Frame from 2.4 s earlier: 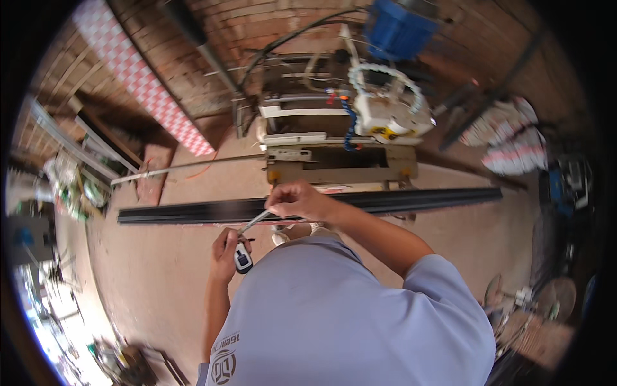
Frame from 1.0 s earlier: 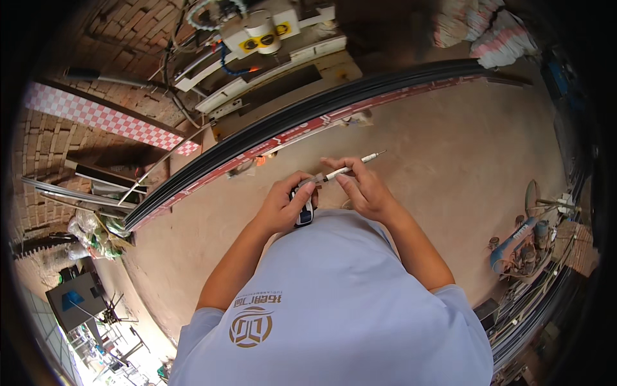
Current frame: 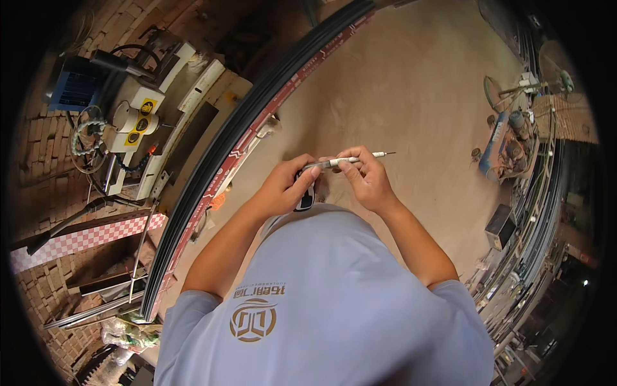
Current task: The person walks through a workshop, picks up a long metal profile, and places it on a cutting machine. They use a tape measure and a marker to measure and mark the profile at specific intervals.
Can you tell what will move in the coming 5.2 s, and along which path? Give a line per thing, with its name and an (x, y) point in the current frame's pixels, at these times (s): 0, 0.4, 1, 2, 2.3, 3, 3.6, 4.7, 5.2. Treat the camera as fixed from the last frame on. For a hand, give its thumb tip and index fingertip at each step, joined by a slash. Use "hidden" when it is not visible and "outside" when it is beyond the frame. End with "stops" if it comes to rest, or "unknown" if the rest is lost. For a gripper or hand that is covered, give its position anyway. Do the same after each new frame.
black and white tape measure: (306, 197) (267, 145) (227, 143) (262, 118) (259, 118) (230, 154) (197, 209) (189, 222) (192, 224)
white marker pen: (353, 159) (292, 130) (410, 31) (392, 96) (389, 98) (384, 103) (371, 102) (246, 136) (229, 130)
left hand: (319, 174)/(320, 177) (288, 168)/(280, 116) (247, 134)/(240, 150) (272, 93)/(269, 111) (269, 93)/(266, 111) (241, 127)/(239, 144) (202, 186)/(203, 197) (190, 198)/(187, 208) (187, 201)/(187, 213)
right hand: (342, 165)/(342, 160) (279, 145)/(287, 126) (398, 24)/(404, 27) (383, 97)/(388, 96) (381, 99)/(386, 97) (380, 104)/(381, 102) (358, 95)/(355, 96) (242, 141)/(242, 140) (221, 148)/(222, 147)

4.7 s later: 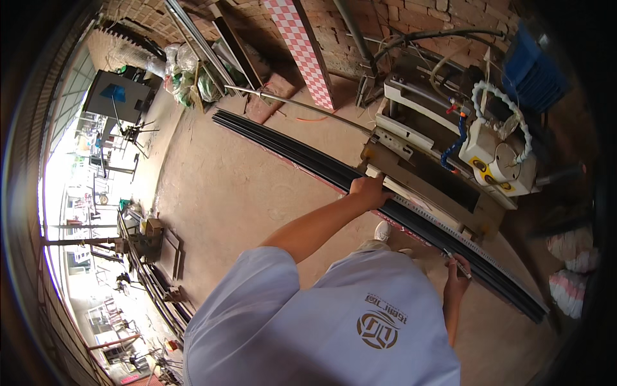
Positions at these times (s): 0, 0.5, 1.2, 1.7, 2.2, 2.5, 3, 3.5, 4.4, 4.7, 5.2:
black and white tape measure: (364, 193) (364, 198) (361, 199) (363, 202) (363, 201) (363, 202) (363, 201) (352, 203) (332, 221) (372, 203) (447, 256)
white marker pen: (457, 263) (464, 250) (438, 231) (432, 227) (429, 223) (429, 223) (440, 229) (462, 253) (453, 244) (394, 199) hidden
left hand: (393, 197)/(378, 186) (390, 193)/(373, 187) (389, 196)/(372, 193) (389, 197)/(369, 196) (389, 196)/(370, 193) (389, 197)/(371, 193) (389, 196)/(371, 192) (381, 208)/(371, 203) (354, 218)/(347, 226) (374, 174)/(387, 185) (285, 123)/(302, 132)
right hand: (453, 260)/(453, 257) (450, 241)/(449, 239) (420, 222)/(421, 220) (417, 219)/(416, 219) (417, 215)/(416, 216) (417, 216)/(417, 217) (426, 220)/(425, 221) (458, 241)/(456, 238) (449, 239)/(445, 229) (378, 190)/(387, 184) (460, 256)/(469, 254)

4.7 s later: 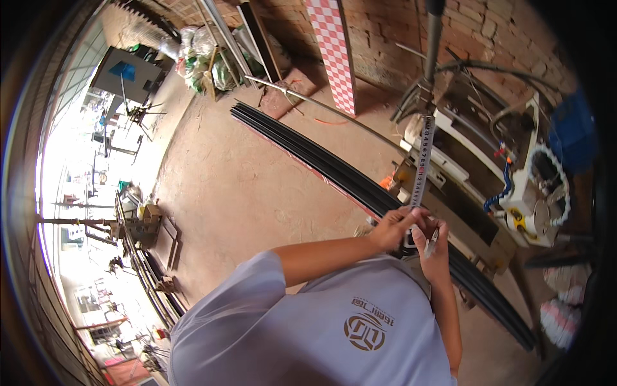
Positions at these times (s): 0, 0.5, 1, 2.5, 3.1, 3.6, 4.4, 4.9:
black and white tape measure: (409, 241) (467, 299) (467, 293) (458, 277) (465, 292) (463, 294) (451, 292) (450, 321)
white marker pen: (432, 241) hidden hidden hidden (472, 291) (467, 294) (450, 291) (451, 317)
left hand: (415, 211)/(425, 223) (315, 133)/(333, 145) (293, 136)/(308, 146) (297, 138)/(300, 149) (306, 147)/(304, 162) (298, 144)/(301, 150) (410, 209)/(407, 219) (416, 186)/(427, 169)
right hand: (418, 230)/(426, 223) (475, 293)/(483, 291) (472, 286)/(480, 290) (449, 270)/(462, 268) (464, 282)/(475, 290) (454, 288)/(467, 293) (432, 292)/(453, 288) (443, 310)/(453, 313)

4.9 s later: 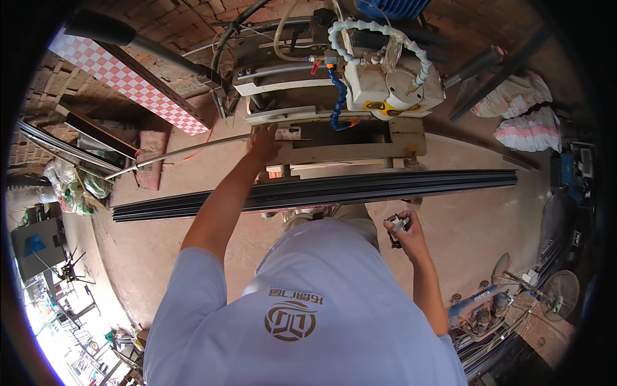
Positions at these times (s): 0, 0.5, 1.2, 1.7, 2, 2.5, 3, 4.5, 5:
black and white tape measure: (397, 230) (393, 217) (296, 159) (277, 147) (273, 143) stops
white marker pen: (399, 223) (401, 212) (302, 155) (293, 147) (329, 170) (377, 174) (378, 172) (364, 178) (364, 178)
metal mortise lock body: (286, 133) (284, 133) (214, 169) (231, 202) (268, 184) (341, 176) (339, 168) (330, 176) (330, 176)
left hand: (279, 147)/(277, 126) (270, 142)/(273, 131) (214, 175)/(217, 170) (219, 205)/(240, 203) (254, 181)/(272, 189) (343, 165)/(334, 176) (319, 172)/(319, 161) (311, 181)/(306, 172) (313, 181)/(310, 171)
right hand: (386, 224)/(399, 217) (391, 216)/(399, 207) (292, 174)/(304, 148) (286, 155)/(293, 143) (316, 168)/(325, 164) (364, 175)/(378, 167) (368, 171)/(379, 165) (358, 177)/(365, 173) (359, 176)/(364, 172)

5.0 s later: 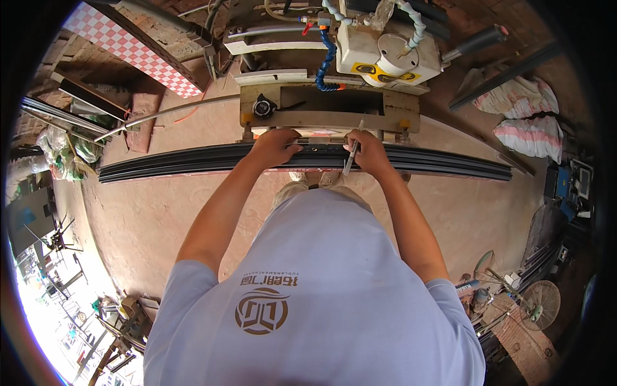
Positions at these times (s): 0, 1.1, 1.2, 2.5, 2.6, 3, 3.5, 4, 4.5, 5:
white marker pen: (353, 151) (390, 149) (388, 149) (381, 146) (380, 147) (402, 157) (324, 147) (325, 147) (325, 147) (250, 127)
metal mortise lock body: (318, 145) (333, 144) (332, 144) (330, 144) (331, 144) (331, 144) (326, 143) (329, 144) (332, 143) (319, 143)
left hand: (300, 148)/(297, 138) (300, 150)/(298, 137) (300, 150)/(298, 138) (299, 150)/(297, 138) (300, 150)/(297, 137) (300, 150)/(299, 137) (305, 148)/(305, 139) (316, 164)/(328, 149) (314, 159)/(329, 151) (240, 128)/(238, 123)
right hand: (348, 148)/(354, 144) (379, 151)/(378, 149) (378, 151)/(376, 148) (372, 146)/(370, 148) (372, 147)/(371, 149) (390, 153)/(387, 151) (320, 149)/(316, 134) (324, 151)/(319, 133) (327, 150)/(322, 119) (322, 148)/(317, 136)

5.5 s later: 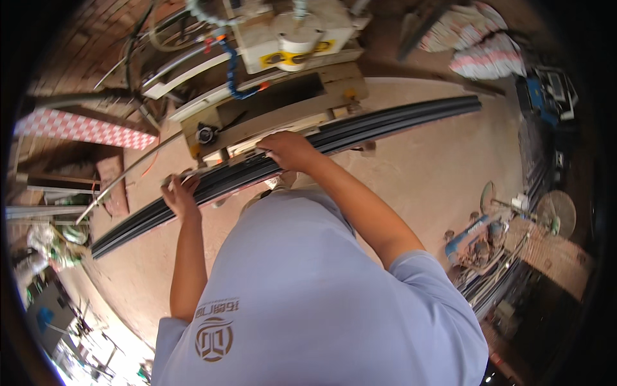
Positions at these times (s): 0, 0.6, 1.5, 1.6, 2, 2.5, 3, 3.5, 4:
white marker pen: (185, 178) (182, 180) (212, 168) (213, 166) stops
left hand: (173, 175)/(173, 176) (166, 177)/(164, 178) (216, 167)/(210, 164) (218, 166)/(214, 164) (220, 163)/(218, 162) (222, 163)/(219, 159) stops

